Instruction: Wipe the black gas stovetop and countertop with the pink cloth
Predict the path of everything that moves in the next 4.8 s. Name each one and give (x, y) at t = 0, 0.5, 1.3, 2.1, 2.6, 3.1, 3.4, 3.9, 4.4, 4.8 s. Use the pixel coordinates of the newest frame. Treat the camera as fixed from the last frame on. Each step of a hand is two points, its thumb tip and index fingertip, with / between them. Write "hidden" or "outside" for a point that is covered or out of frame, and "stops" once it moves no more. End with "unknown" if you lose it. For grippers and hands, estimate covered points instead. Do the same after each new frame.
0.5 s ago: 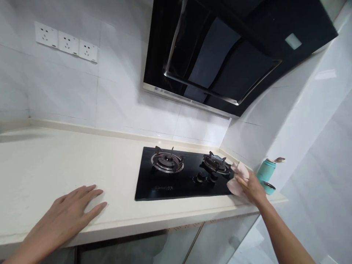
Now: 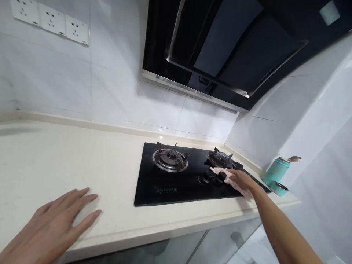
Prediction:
pink cloth: (231, 180) (211, 165) (195, 165) (166, 189) (131, 208) (233, 194) (238, 173) (211, 170) (212, 169) (213, 169)
right hand: (232, 177)/(227, 172) (208, 163)/(208, 162) (193, 169)/(193, 162) (159, 202)/(159, 193) (132, 223)/(130, 212) (238, 196)/(238, 198) (241, 162)/(237, 164) (211, 167)/(209, 170) (209, 182)/(210, 175) (214, 183)/(211, 173)

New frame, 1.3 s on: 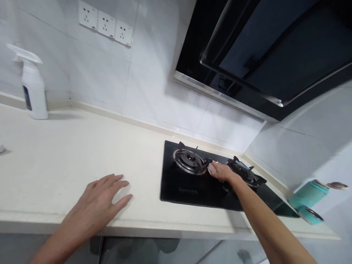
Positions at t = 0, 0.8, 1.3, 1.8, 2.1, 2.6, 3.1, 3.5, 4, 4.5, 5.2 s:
pink cloth: (213, 169) (189, 188) (159, 200) (256, 208) (264, 187) (231, 178) (233, 177) (234, 177) (250, 210) (310, 218) (265, 210)
left hand: (128, 196)/(128, 185) (127, 194)/(128, 184) (120, 190)/(125, 181) (120, 189)/(123, 180) (122, 188)/(124, 180) (121, 188)/(124, 180) (122, 189)/(125, 181) (124, 189)/(126, 181) (124, 191)/(126, 182) (124, 190)/(125, 180) (124, 190)/(126, 179)
right hand: (212, 173)/(211, 166) (182, 199)/(182, 191) (159, 213)/(158, 202) (261, 211)/(261, 213) (270, 176)/(263, 177) (232, 174)/(228, 177) (229, 190)/(230, 182) (235, 192)/(231, 180) (261, 233)/(250, 213) (330, 230)/(327, 221) (260, 210)/(256, 202)

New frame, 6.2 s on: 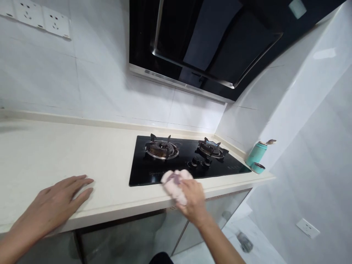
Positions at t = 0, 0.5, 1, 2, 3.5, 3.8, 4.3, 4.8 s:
pink cloth: (176, 185) (246, 181) (190, 193) (202, 203) (167, 194) (97, 213) outside (151, 209)
left hand: (88, 189)/(92, 181) (90, 187)/(91, 181) (90, 188)/(94, 182) (89, 192)/(95, 184) (167, 218)/(173, 193) (77, 243)/(91, 203) outside (147, 236)/(155, 197)
right hand: (177, 200)/(177, 185) (247, 179)/(252, 180) (180, 207)/(190, 195) (203, 200)/(209, 192) (193, 176)/(193, 176) (192, 177)/(193, 177) (188, 180)/(191, 177) (192, 171)/(189, 171)

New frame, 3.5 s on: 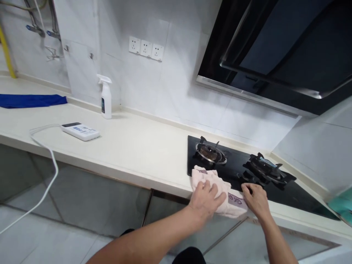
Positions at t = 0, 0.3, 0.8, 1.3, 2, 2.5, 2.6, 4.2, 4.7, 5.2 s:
pink cloth: (217, 192) (165, 182) (106, 164) (201, 198) (240, 207) (153, 182) (126, 175) (176, 146) (164, 182) (137, 154)
left hand: (214, 212)/(223, 193) (153, 196)/(163, 173) (90, 176)/(102, 154) (196, 218)/(205, 189) (242, 212)/(245, 200) (142, 191)/(151, 172) (118, 178)/(125, 163) (186, 142)/(184, 138) (186, 177)/(187, 169) (143, 143)/(141, 143)
right hand: (243, 186)/(241, 187) (242, 188)/(241, 188) (236, 188)/(238, 187) (243, 181)/(238, 180) (258, 185)/(252, 188) (249, 188)/(248, 190) (248, 189)/(247, 190) (243, 191)/(245, 189) stops

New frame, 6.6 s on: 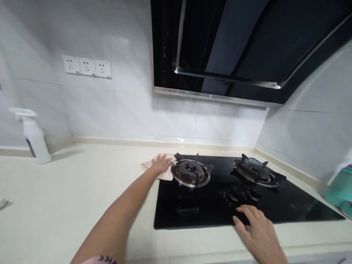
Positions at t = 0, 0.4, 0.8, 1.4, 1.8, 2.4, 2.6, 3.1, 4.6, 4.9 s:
pink cloth: (161, 168) (158, 180) (159, 200) (207, 226) (168, 233) (154, 163) (160, 160) (158, 170) (177, 256) outside
left hand: (171, 166)/(169, 161) (168, 175)/(170, 171) (171, 194)/(173, 188) (230, 238)/(230, 224) (178, 233)/(183, 216) (151, 154)/(153, 151) (168, 155)/(168, 151) (167, 171)/(170, 168) (158, 233)/(169, 220) (98, 218)/(104, 213)
right hand: (237, 219)/(236, 213) (237, 218)/(236, 212) (236, 218)/(237, 213) (237, 219)/(236, 212) (236, 221)/(236, 213) (236, 223)/(237, 216) (238, 224)/(238, 216) (237, 219)/(238, 213) (182, 251)/(184, 219) outside/(121, 239)

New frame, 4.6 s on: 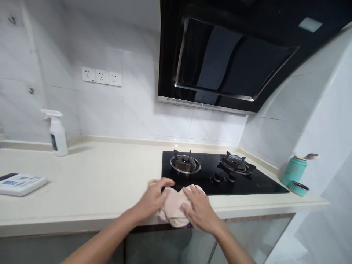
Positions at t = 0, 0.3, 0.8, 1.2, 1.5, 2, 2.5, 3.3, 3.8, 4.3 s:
pink cloth: (178, 205) (145, 214) (202, 210) (243, 204) (220, 157) (212, 164) (206, 168) (172, 191) (224, 193) (230, 163)
left hand: (167, 189)/(173, 185) (122, 188)/(124, 187) (115, 191)/(115, 188) (115, 192)/(115, 189) (113, 192)/(114, 191) (112, 192)/(113, 192) (115, 193)/(116, 190) (115, 191)/(116, 188) (113, 191)/(113, 189) (114, 191)/(114, 189)
right hand: (182, 204)/(182, 189) (132, 233)/(141, 198) (206, 211)/(206, 195) (245, 182)/(252, 178) (223, 145)/(230, 143) (206, 163)/(208, 161) (202, 170)/(203, 171) (169, 198)/(165, 184) (229, 190)/(223, 184) (230, 158)/(230, 154)

